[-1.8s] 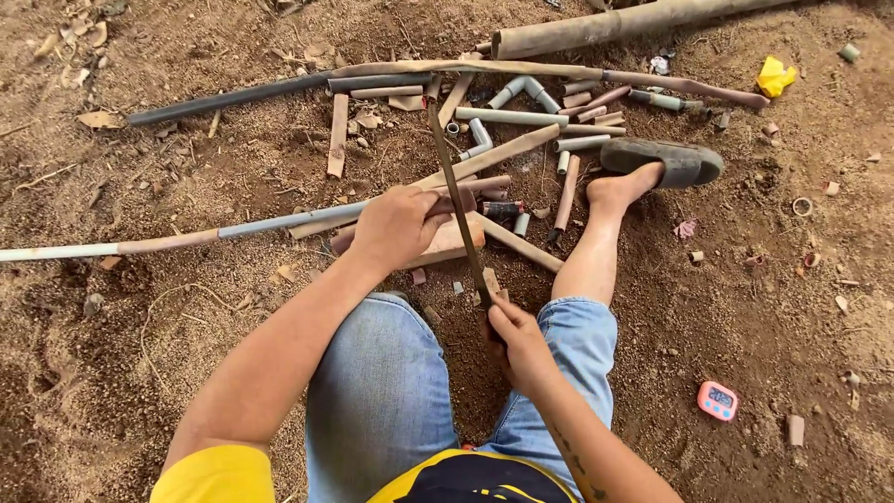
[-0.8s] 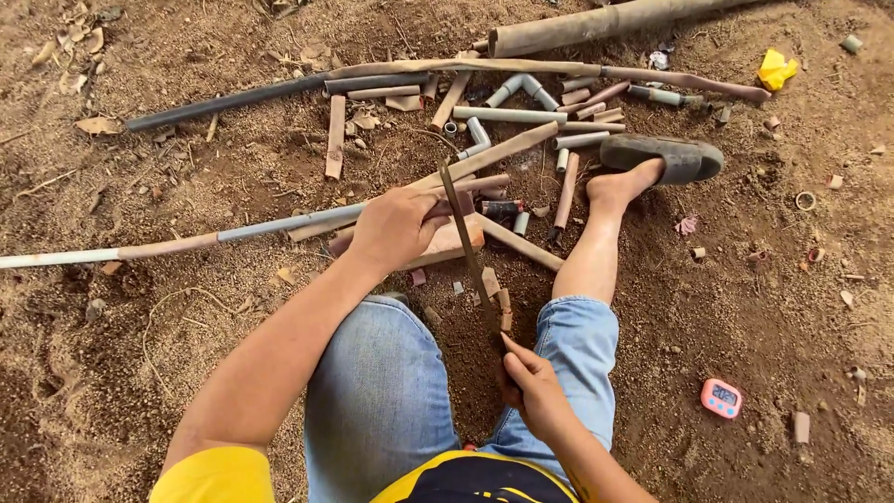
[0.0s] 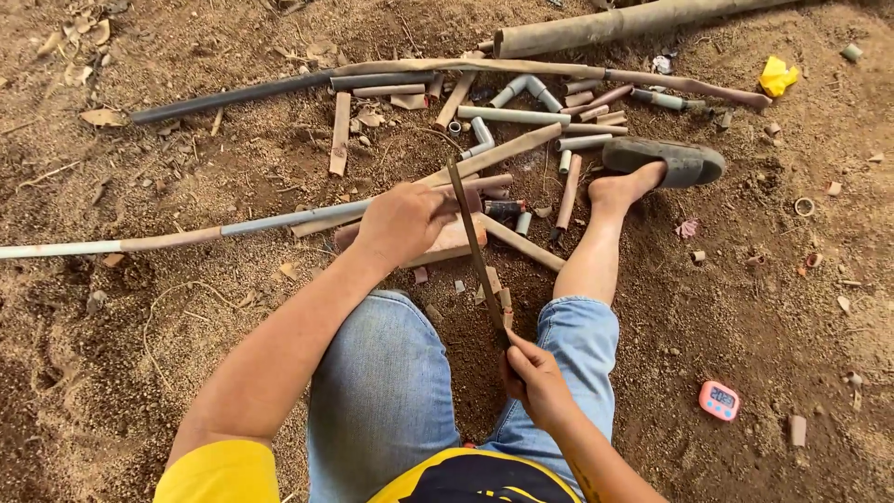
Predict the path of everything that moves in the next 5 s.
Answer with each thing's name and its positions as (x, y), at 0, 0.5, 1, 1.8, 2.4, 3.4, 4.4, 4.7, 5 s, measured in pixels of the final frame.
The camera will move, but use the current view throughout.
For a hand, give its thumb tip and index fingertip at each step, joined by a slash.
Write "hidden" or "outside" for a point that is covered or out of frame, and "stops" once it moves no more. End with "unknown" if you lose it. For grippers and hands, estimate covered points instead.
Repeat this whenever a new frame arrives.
hacksaw: (478, 256) (472, 244) (460, 197) (462, 219) (457, 207) (471, 253) (456, 197) (465, 239) (463, 230)
right hand: (512, 351)/(497, 330) (503, 338)/(494, 316) (493, 286)/(484, 267) (495, 313)/(484, 294) (492, 296)/(484, 275) (506, 344)/(495, 322) (491, 288)/(480, 270) (494, 325)/(483, 305) (498, 318)/(483, 298)

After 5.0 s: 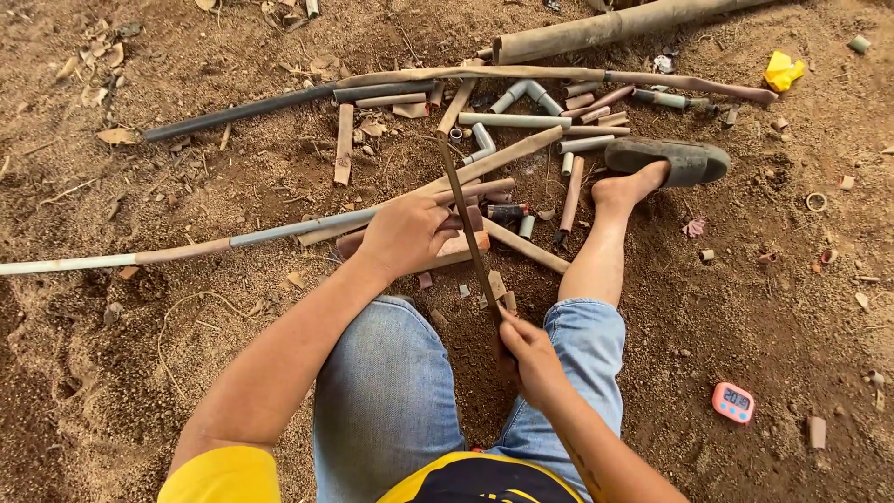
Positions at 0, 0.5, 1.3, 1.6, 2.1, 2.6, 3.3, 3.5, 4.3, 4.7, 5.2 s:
hacksaw: (469, 235) (472, 259) (470, 238) (462, 222) (464, 209) (473, 237) (468, 218) (464, 210) (466, 236) (467, 212) (477, 257)
left hand: (459, 233)/(442, 222) (447, 214)/(429, 211) (455, 227)/(441, 214) (448, 222)/(435, 211) (459, 238)/(443, 225) (453, 230)/(442, 219) (458, 232)/(444, 218) (461, 231)/(444, 224) (448, 222)/(432, 215) (457, 241)/(443, 227) (451, 226)/(435, 213)
right hand: (505, 323)/(490, 303) (509, 351)/(495, 331) (506, 324)/(495, 302) (497, 314)/(487, 292) (498, 296)/(488, 274) (508, 326)/(496, 303) (505, 305)/(493, 287) (501, 290)/(490, 272) (497, 320)/(487, 301) (504, 306)/(491, 290) (513, 341)/(502, 317)

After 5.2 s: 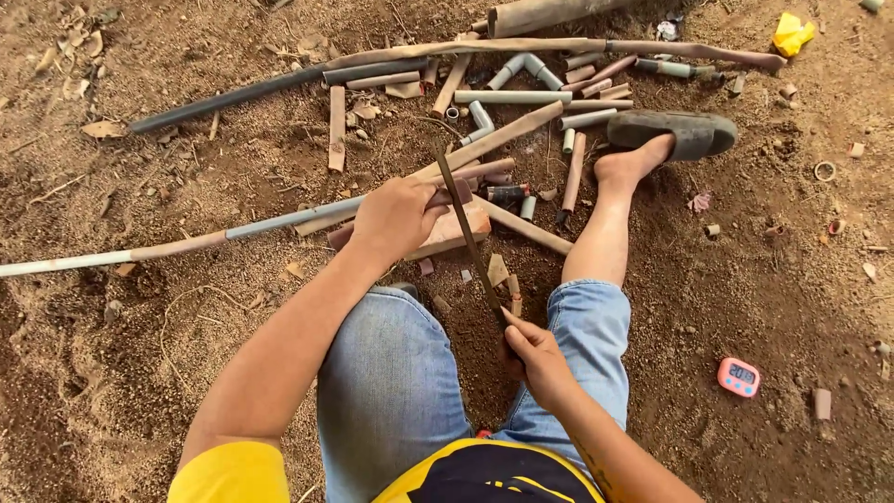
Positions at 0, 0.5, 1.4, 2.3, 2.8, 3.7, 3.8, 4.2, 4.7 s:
hacksaw: (472, 243) (466, 237) (466, 228) (453, 191) (473, 245) (467, 244) (471, 240) (480, 245) (466, 244)
left hand: (445, 213)/(428, 200) (441, 199)/(424, 196) (449, 218)/(434, 209) (450, 223)/(435, 210) (447, 211)/(429, 205) (446, 201)/(433, 212) (446, 203)/(430, 200) (448, 200)/(431, 195) (431, 188)/(416, 179)
right hand: (511, 327)/(500, 303) (503, 330)/(488, 310) (506, 318)/(493, 294) (493, 280)/(479, 260) (512, 322)/(500, 298) (500, 313)/(490, 285) (508, 309)/(496, 281) (528, 329)/(515, 307) (513, 328)/(503, 302)

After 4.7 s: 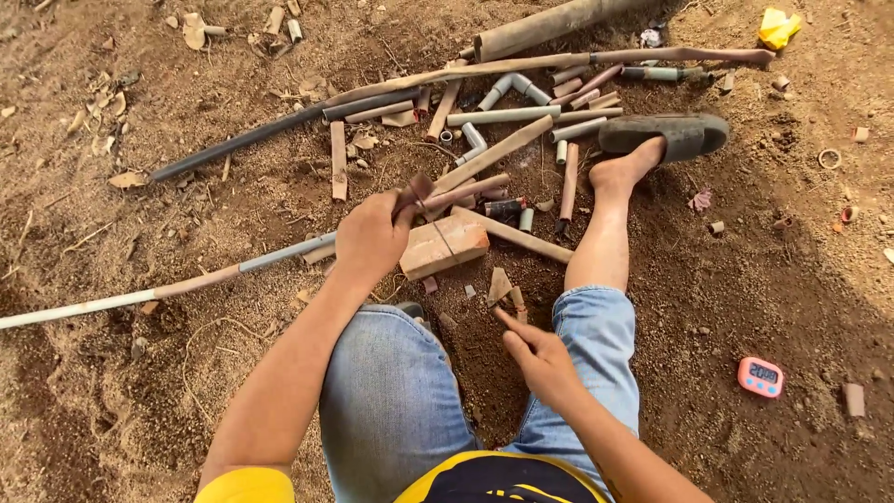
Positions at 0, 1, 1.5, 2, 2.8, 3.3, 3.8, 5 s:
hacksaw: (455, 260) (451, 232) (464, 257) (461, 263) (470, 259) (462, 264) (446, 222) (465, 265)
short reddish-brown pipe: (383, 224) (394, 237) (387, 235) (382, 235) (392, 236) (386, 234) (397, 240) (382, 238)
left hand: (416, 209)/(401, 202) (434, 229)/(415, 218) (431, 225)/(413, 220) (418, 214)/(403, 210) (434, 230)/(415, 214) (418, 215)/(406, 214) (440, 238)/(423, 221) (422, 223)/(408, 216)
right hand: (508, 339)/(496, 314) (502, 308)/(485, 294) (512, 340)/(489, 334) (511, 358)/(498, 328) (522, 342)/(508, 315) (509, 344)/(497, 317) (495, 295)/(480, 270) (519, 353)/(503, 328)

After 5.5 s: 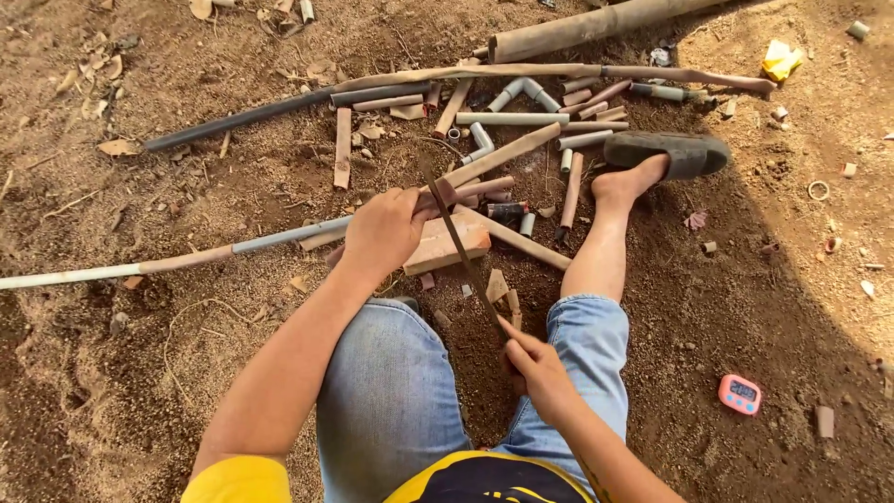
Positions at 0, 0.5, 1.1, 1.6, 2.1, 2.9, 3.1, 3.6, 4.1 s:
hacksaw: (464, 257) (449, 207) (459, 224) (472, 259) (458, 252) (463, 254) (466, 251) stops
left hand: (430, 215)/(414, 198) (445, 226)/(429, 213) (449, 234)/(432, 220) (435, 215)/(423, 210) (420, 206)/(409, 208) (433, 214)/(419, 220) (442, 236)/(428, 240) (433, 217)/(419, 225) (441, 220)/(425, 225)
right hand: (511, 341)/(497, 318) (498, 298)/(486, 274) (503, 301)/(492, 277) (520, 347)/(508, 321) (503, 345)/(492, 318) (514, 345)/(501, 320) (517, 327)/(501, 306) (517, 329)/(504, 309) (506, 316)/(496, 287)

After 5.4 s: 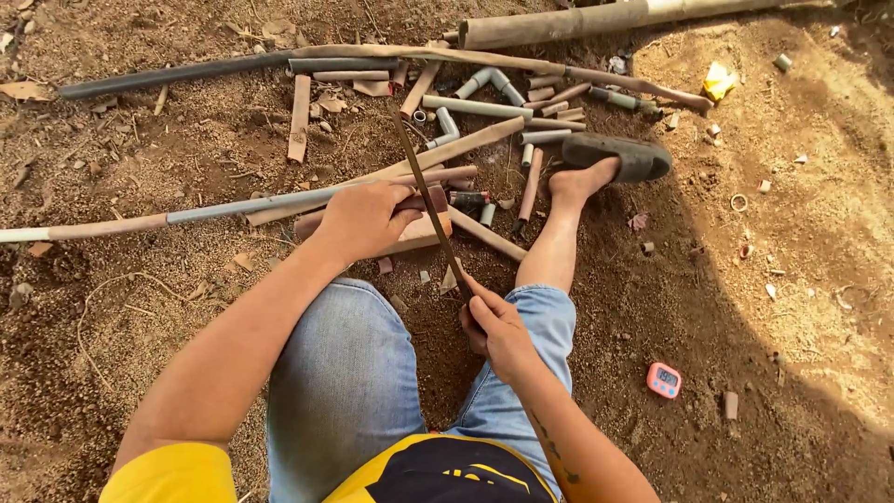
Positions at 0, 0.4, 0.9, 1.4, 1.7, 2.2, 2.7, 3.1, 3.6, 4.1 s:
hacksaw: (436, 221) (443, 231) (448, 245) (440, 228) (441, 231) (449, 253) (441, 247) (437, 215) (443, 248) (441, 253)
right hand: (479, 299)/(466, 271) (487, 316)/(474, 290) (492, 339)/(479, 313) (484, 325)/(471, 298) (484, 320)/(470, 295) (487, 340)/(473, 315) (476, 318)/(465, 290) (473, 292)/(463, 266) (483, 336)/(473, 313) (474, 346)/(458, 327)

